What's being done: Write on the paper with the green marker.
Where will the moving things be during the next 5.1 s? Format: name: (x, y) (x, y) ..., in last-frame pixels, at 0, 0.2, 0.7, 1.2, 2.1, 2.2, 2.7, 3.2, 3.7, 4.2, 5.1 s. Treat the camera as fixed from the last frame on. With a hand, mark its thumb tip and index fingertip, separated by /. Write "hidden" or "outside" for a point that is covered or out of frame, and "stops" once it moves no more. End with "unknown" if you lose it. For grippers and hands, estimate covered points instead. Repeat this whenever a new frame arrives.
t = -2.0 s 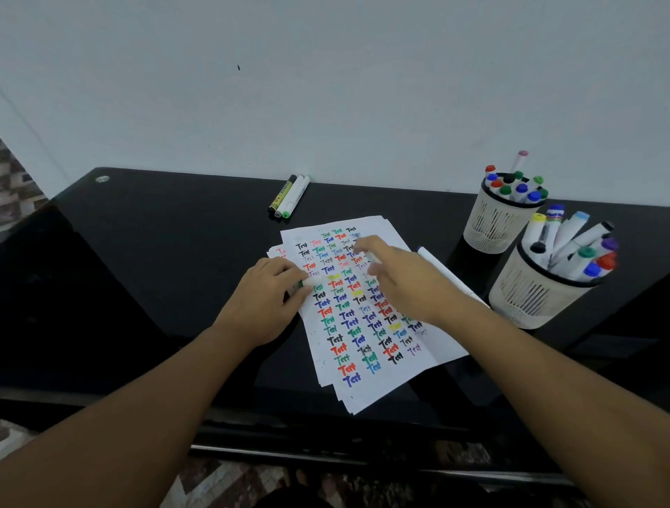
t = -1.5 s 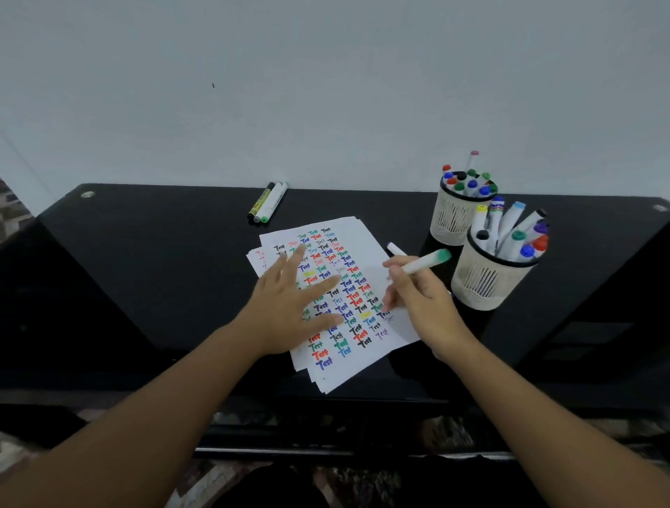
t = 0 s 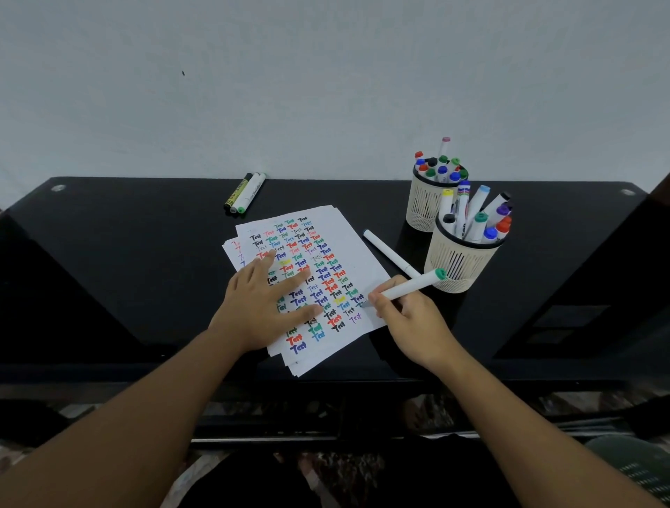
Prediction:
white marker with teal-green end: (407, 287) (414, 285) (409, 287) (411, 286) (411, 286) (413, 285) (405, 297) (332, 262) (328, 269) (308, 268) (344, 254)
left hand: (316, 307)/(307, 269) (315, 307)/(306, 268) (315, 307)/(306, 268) (315, 307)/(306, 268) (315, 308)/(306, 269) (315, 307)/(306, 269) (263, 274)/(261, 263) (271, 274)/(276, 262) (279, 276)/(284, 263) (291, 283)/(279, 246) (297, 286)/(283, 261)
right hand: (375, 292)/(373, 298) (380, 288)/(379, 296) (377, 289)/(376, 294) (379, 289)/(378, 294) (380, 288)/(380, 295) (381, 287)/(381, 294) (383, 294)/(373, 277) (329, 266)/(330, 233) (326, 271)/(317, 260) (314, 273)/(301, 245) (344, 259)/(326, 239)

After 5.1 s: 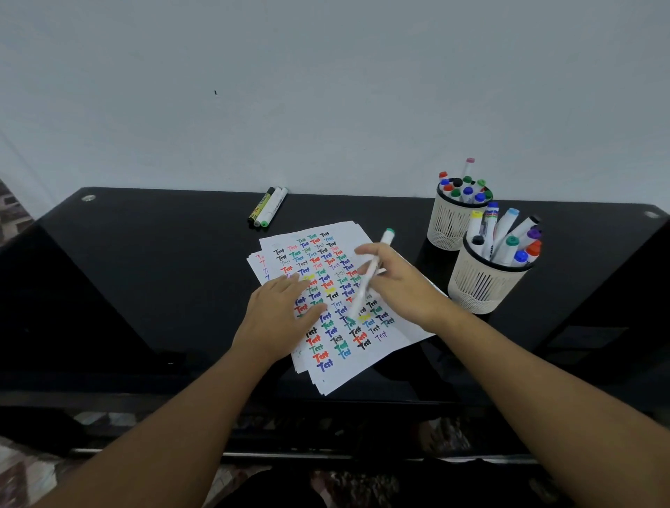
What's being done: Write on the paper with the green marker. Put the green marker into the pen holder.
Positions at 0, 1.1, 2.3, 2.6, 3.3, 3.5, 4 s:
white marker with teal-green end: (372, 272) (478, 140) (464, 179) (461, 179) (455, 179) stops
left hand: (322, 302)/(307, 277) (322, 303)/(308, 280) (326, 301)/(309, 280) (325, 303)/(310, 282) (297, 296)/(274, 258) stops
right hand: (370, 277)/(353, 257) (460, 151)/(473, 159) (460, 163)/(456, 167) (453, 161)/(452, 157) (312, 246)/(301, 228) (293, 235)/(276, 217) (285, 223)/(271, 212)

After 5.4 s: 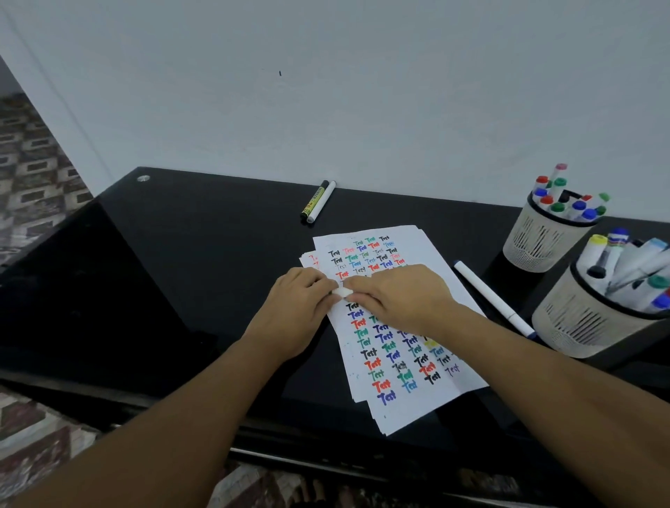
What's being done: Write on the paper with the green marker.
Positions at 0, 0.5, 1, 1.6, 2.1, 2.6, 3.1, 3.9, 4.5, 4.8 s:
white marker with bright green end: (351, 292) (456, 307) (485, 301) (541, 360) (526, 353) (524, 354) (539, 354) stops
left hand: (333, 295)/(333, 286) (334, 297)/(332, 286) (394, 327)/(392, 306) (429, 368)/(423, 309) (430, 367)/(419, 309) stops
right hand: (349, 291)/(345, 279) (457, 281)/(432, 279) (473, 301)/(458, 293) (498, 353)/(494, 346) (488, 352)/(483, 358) (486, 352)/(483, 357) (494, 352)/(492, 359) (495, 352)/(492, 358) (498, 352)/(493, 356) (500, 353)/(497, 361)

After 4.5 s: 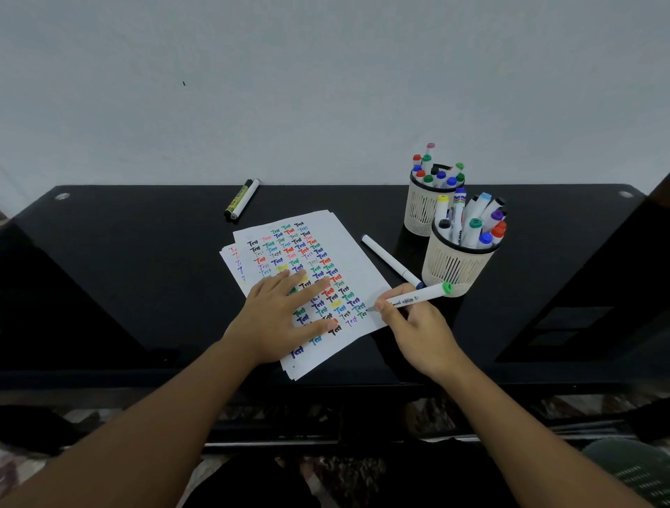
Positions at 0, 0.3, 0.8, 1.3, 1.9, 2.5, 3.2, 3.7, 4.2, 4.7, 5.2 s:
white marker with bright green end: (411, 297) (413, 298) (423, 300) (359, 291) (344, 282) (334, 288) (335, 274) (346, 264) (368, 120) (452, 115) (445, 136)
left hand: (329, 320)/(323, 278) (329, 320)/(323, 277) (317, 303)/(309, 265) (298, 294)/(301, 282) (294, 286)/(296, 275) (300, 297)/(305, 283) (308, 295)/(294, 267) stops
right hand: (383, 299)/(380, 304) (384, 300)/(383, 307) (386, 293)/(383, 287) (362, 277)/(344, 255) (348, 285)/(338, 275) (334, 292)/(326, 277) (331, 273)/(309, 246) (345, 256)/(322, 248) (365, 138)/(378, 160) (438, 132)/(453, 130) (439, 142)/(464, 93)

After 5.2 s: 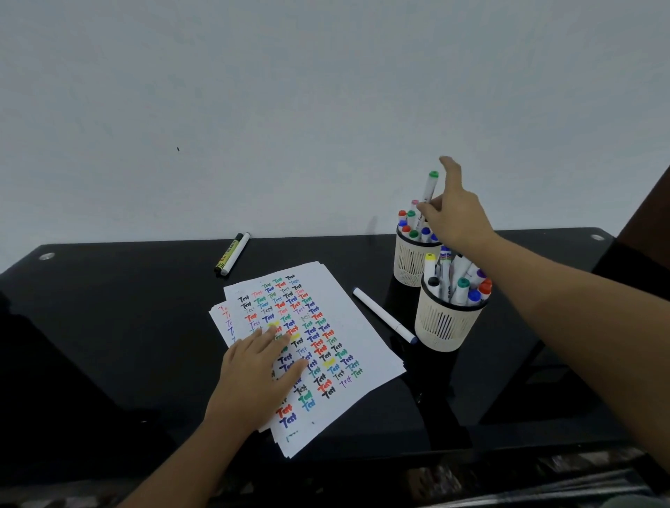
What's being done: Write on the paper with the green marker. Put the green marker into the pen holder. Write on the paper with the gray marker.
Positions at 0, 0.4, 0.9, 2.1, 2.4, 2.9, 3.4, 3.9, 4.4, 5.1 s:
white marker with bright green end: (427, 197) (425, 221) hidden hidden (416, 224) stops
white marker with gray end: (236, 253) (236, 253) (236, 253) (247, 260) (236, 252) (254, 309) (260, 322) (306, 297) (319, 252) (314, 259)
left hand: (303, 362)/(288, 330) (304, 361)/(288, 329) (281, 346)/(264, 313) (261, 343)/(245, 311) (261, 341)/(245, 311) (245, 330)/(233, 304) (241, 334)/(241, 328) (259, 332)/(242, 293) (262, 337)/(243, 306) (259, 336)/(243, 313)
right hand: (422, 202)/(441, 159) (418, 211)/(411, 207) (346, 223)/(344, 218) (248, 272)/(232, 267) (241, 258)/(232, 251) (259, 308)/(258, 306) (258, 325)/(256, 314) (311, 289)/(294, 277) (294, 264)/(291, 266) (294, 263)/(295, 272)

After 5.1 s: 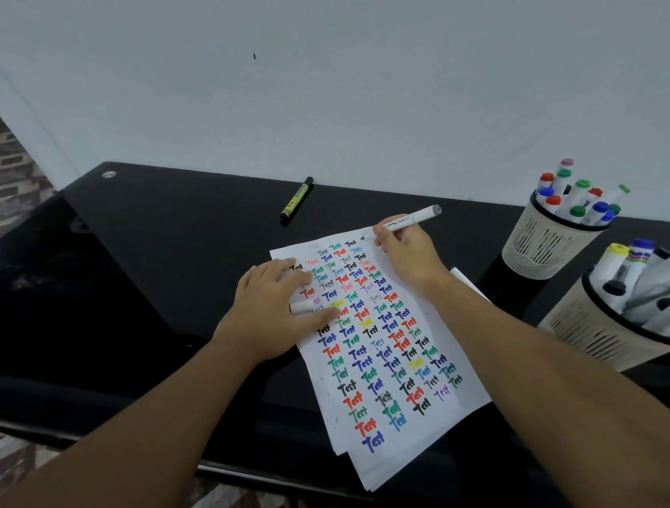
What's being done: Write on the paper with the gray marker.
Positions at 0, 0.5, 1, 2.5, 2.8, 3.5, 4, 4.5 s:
white marker with gray end: (405, 221) (403, 221) (404, 221) (409, 221) (410, 221) (411, 225) (396, 219) (353, 274)
left hand: (334, 309)/(312, 274) (335, 309)/(313, 273) (335, 309)/(313, 274) (334, 310)/(312, 275) (334, 309)/(312, 273) (307, 299)/(301, 290) (302, 280)/(303, 270) (295, 278)/(296, 265)
right hand: (380, 223)/(377, 234) (374, 227)/(374, 236) (376, 226)/(376, 236) (384, 223)/(382, 232) (383, 225)/(382, 233) (396, 218)/(390, 214) (386, 211)/(378, 193) (357, 273)/(342, 257)

